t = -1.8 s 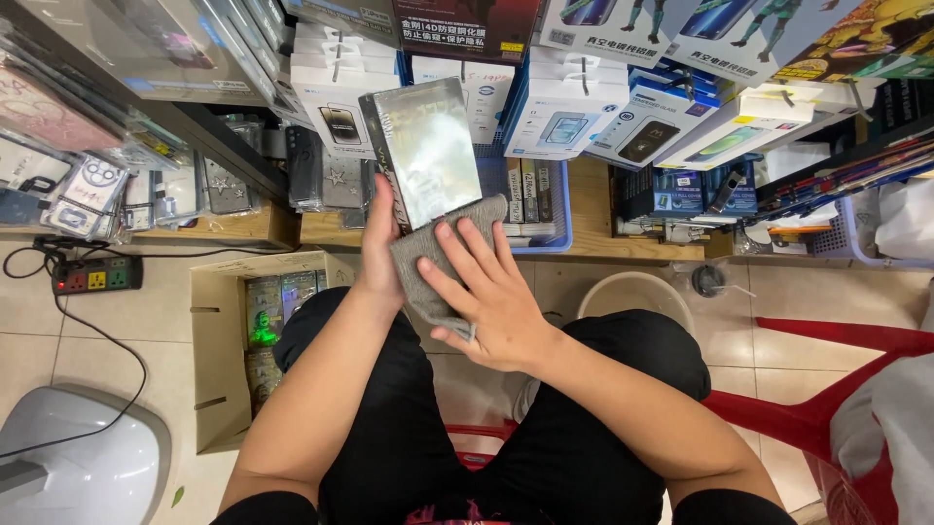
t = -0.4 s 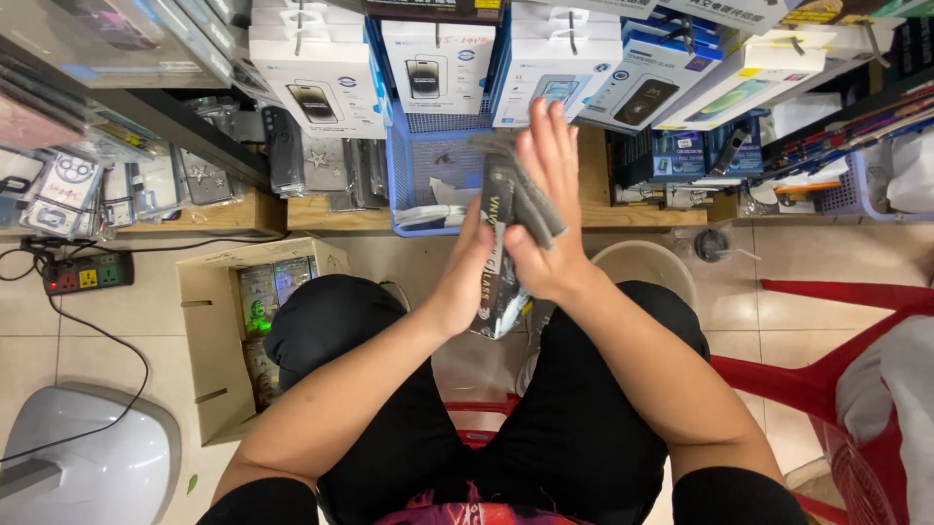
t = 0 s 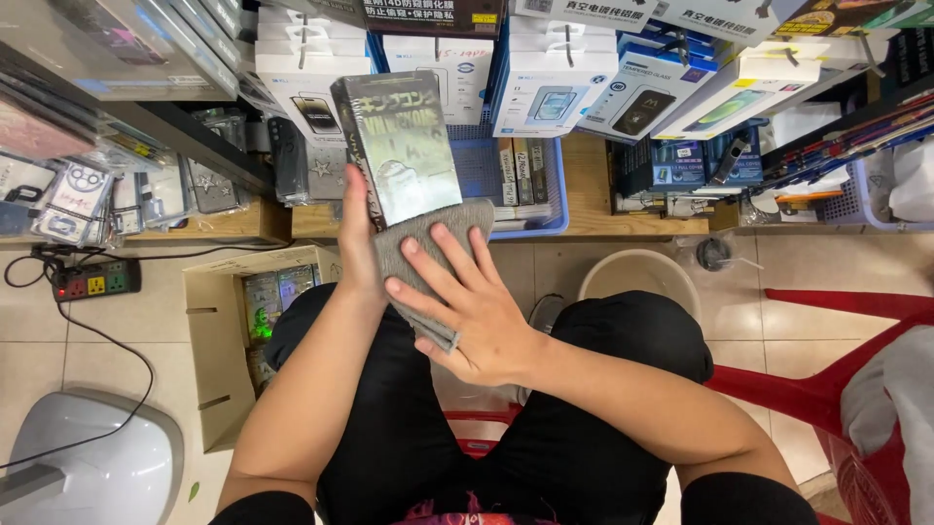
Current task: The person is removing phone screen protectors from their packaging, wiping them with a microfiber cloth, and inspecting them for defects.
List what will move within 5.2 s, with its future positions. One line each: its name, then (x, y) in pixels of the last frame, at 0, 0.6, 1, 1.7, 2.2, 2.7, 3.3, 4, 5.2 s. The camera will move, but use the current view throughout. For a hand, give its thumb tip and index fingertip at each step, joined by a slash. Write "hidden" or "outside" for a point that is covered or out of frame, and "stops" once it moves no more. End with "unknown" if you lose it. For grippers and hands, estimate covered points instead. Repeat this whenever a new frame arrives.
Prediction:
black and gold screen protector box: (407, 175) (500, 240) (437, 193) (438, 185) (465, 208) (537, 273) (529, 274) (518, 278) (367, 153)
gray microfiber cloth: (430, 265) (523, 170) (451, 254) (453, 258) (558, 199) (588, 243) (580, 224) (567, 226) (481, 282)
left hand: (357, 162)/(400, 139) (480, 222)/(500, 172) (403, 169)/(453, 162) (410, 160)/(444, 160) (446, 232)/(452, 165) (517, 296)/(542, 227) (502, 287)/(530, 219) (508, 266)/(538, 217) (319, 162)/(360, 139)
right hand: (413, 347)/(385, 284) (517, 254)/(516, 150) (424, 336)/(403, 262) (428, 333)/(405, 259) (598, 212)/(532, 159) (584, 312)/(523, 252) (611, 240)/(536, 191) (598, 229)/(536, 189) (498, 270)/(456, 215)

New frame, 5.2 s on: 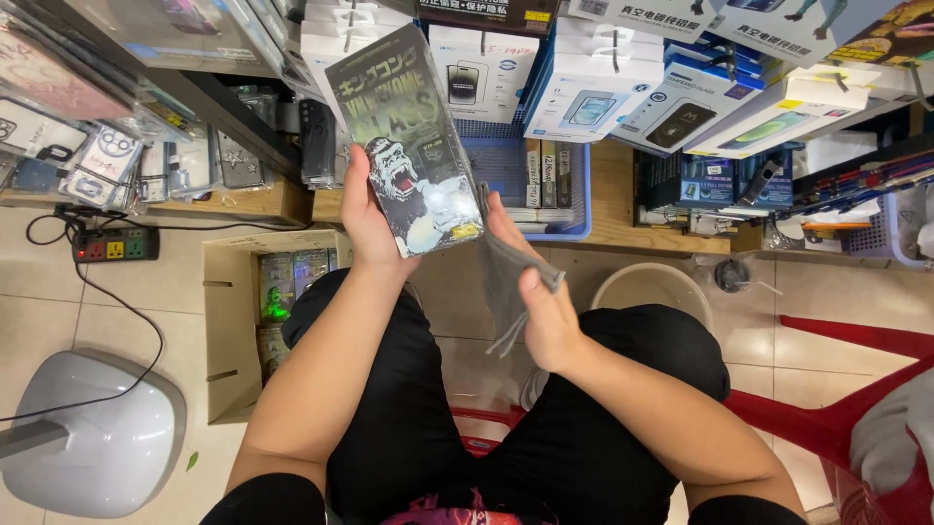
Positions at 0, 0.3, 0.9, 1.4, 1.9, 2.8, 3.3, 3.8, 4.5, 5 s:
black and gold screen protector box: (404, 141) (499, 204) (388, 134) (532, 223) (536, 225) (515, 218) (396, 135) (542, 227) (472, 178) (515, 225)
gray microfiber cloth: (509, 280) (593, 198) (501, 277) (609, 186) (615, 194) (586, 203) (507, 274) (603, 190) (587, 187) (523, 197)
left hand: (357, 145)/(398, 127) (455, 187)/(479, 157) (344, 143)/(385, 130) (488, 214)/(482, 192) (493, 214)/(495, 193) (456, 225)/(464, 195) (334, 152)/(420, 152) (512, 235)/(520, 208) (449, 181)/(455, 148) (469, 194)/(511, 178)
right hand: (529, 269)/(490, 211) (667, 187)/(609, 122) (537, 269)/(482, 213) (645, 203)/(620, 116) (641, 221)/(628, 127) (584, 240)/(578, 129) (531, 255)/(499, 204) (645, 181)/(608, 118) (605, 188)/(593, 135) (490, 287)/(471, 205)

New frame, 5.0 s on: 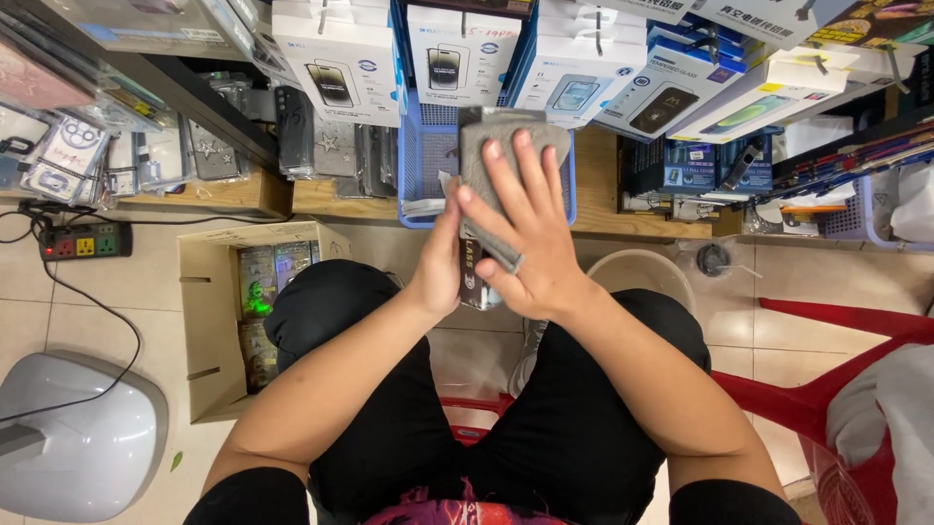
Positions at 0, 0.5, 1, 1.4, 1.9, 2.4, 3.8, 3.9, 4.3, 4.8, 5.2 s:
black and gold screen protector box: (501, 211) (383, 135) (516, 230) (436, 178) (482, 212) (433, 171) (491, 198) (519, 227) (427, 165) (358, 130) (481, 205)
gray microfiber cloth: (508, 182) (447, 255) (558, 171) (442, 284) (498, 204) (545, 237) (591, 170) (590, 162) (501, 227) (492, 250) (589, 164)
left hand: (453, 181)/(496, 164) (332, 137)/(386, 117) (495, 210)/(482, 170) (397, 154)/(398, 119) (469, 179)/(459, 130) (434, 150)/(378, 111) (488, 203)/(462, 173) (514, 228)/(492, 195) (426, 166)/(408, 141) (311, 143)/(344, 115) (460, 169)/(475, 125)
right hand: (476, 275)/(455, 192) (474, 301)/(418, 254) (590, 265)/(531, 162) (457, 383)/(405, 306) (493, 304)/(457, 218) (636, 203)/(548, 170) (659, 172)/(609, 101) (620, 185)/(599, 90) (485, 247)/(481, 169) (510, 237)/(471, 192) (588, 236)/(575, 132)

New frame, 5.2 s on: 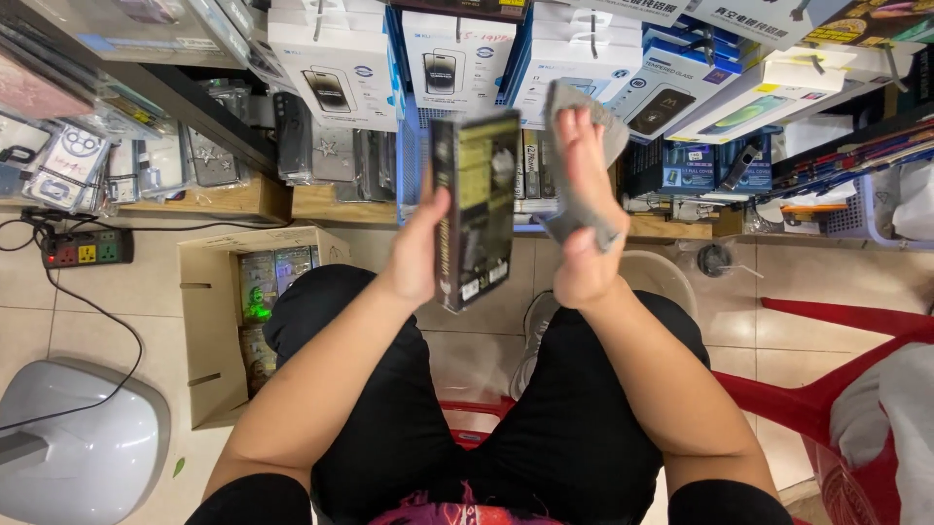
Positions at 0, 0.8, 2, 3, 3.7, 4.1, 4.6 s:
black and gold screen protector box: (476, 209) (422, 177) (483, 222) (471, 219) (532, 249) (556, 286) (530, 258)
gray microfiber cloth: (581, 168) (443, 258) (564, 187) (471, 301) (617, 244) (588, 241) (607, 212)
left hand: (454, 173)/(469, 129) (370, 150)/(444, 143) (468, 187)/(496, 156) (408, 194)/(466, 179) (519, 284)/(534, 202) (543, 315)/(567, 253) (512, 272)/(539, 198)
right hand: (582, 239)/(567, 136) (429, 334)/(400, 268) (591, 249)/(551, 148) (453, 372)/(422, 323) (656, 288)/(619, 206) (624, 309)/(564, 240) (630, 159)/(608, 172)

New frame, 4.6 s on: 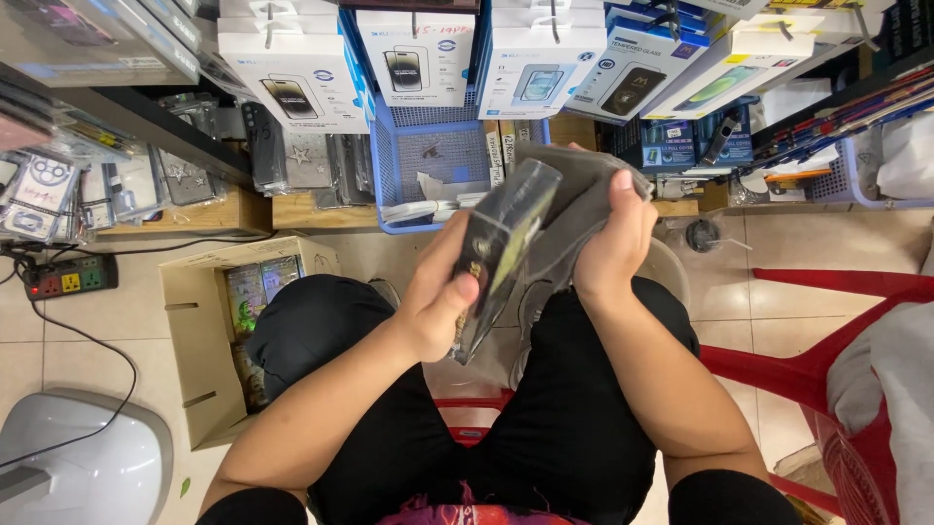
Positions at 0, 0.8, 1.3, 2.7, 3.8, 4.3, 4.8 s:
black and gold screen protector box: (499, 255) (414, 200) (331, 167) (352, 167) (364, 178) (322, 154) (379, 151)
gray microfiber cloth: (576, 201) (430, 283) (492, 271) (496, 282) (489, 263) (541, 57) (558, 44)
left hand: (480, 272)/(505, 193) (367, 184)/(417, 171) (259, 166)/(310, 139) (398, 199)/(406, 171) (434, 196)/(407, 172) (382, 171)/(384, 191) (427, 194)/(401, 155)
right hand: (593, 145)/(575, 159) (418, 347)/(379, 297) (529, 232)/(492, 193) (503, 296)/(469, 226) (499, 252)/(478, 190) (627, 36)/(589, 37) (614, 64)/(619, 79)

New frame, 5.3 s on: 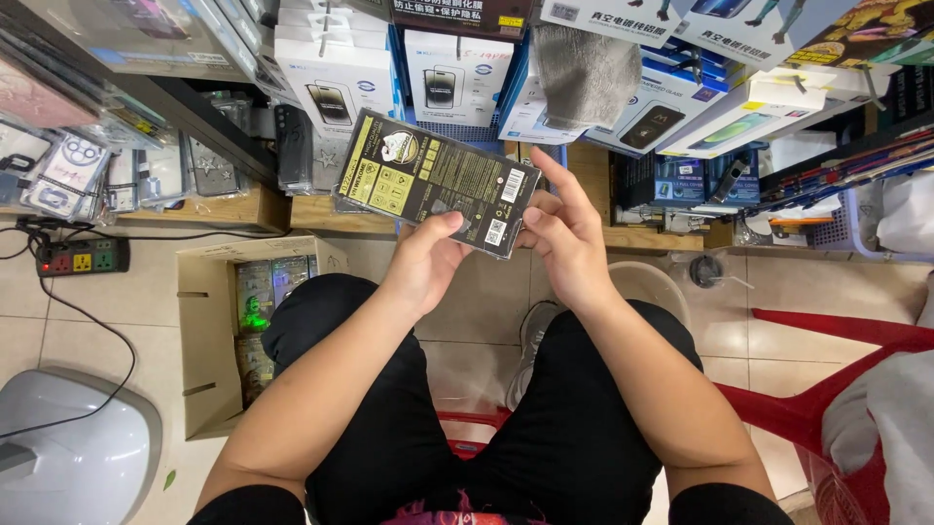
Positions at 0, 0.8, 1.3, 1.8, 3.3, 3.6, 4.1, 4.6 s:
black and gold screen protector box: (438, 182) (440, 184) (439, 183) (428, 173) (291, 136) (387, 135) (451, 194) (448, 171)
stack of pink screen protectors in white sleeves: hidden hidden hidden hidden (528, 173) (565, 149) (586, 141) (570, 157)
left hand: (465, 214)/(457, 181) (473, 221)/(468, 194) (451, 201)/(459, 194) (423, 190)/(444, 194) (342, 181)/(315, 167) (411, 171)/(371, 142) (452, 195)/(417, 164) (437, 165)/(414, 160)
right hand: (529, 212)/(535, 150) (531, 224)/(525, 164) (544, 232)/(535, 161) (519, 261)/(491, 244) (579, 166)/(567, 165) (621, 153)/(606, 155) (643, 149)/(626, 145) (628, 161)/(614, 161)

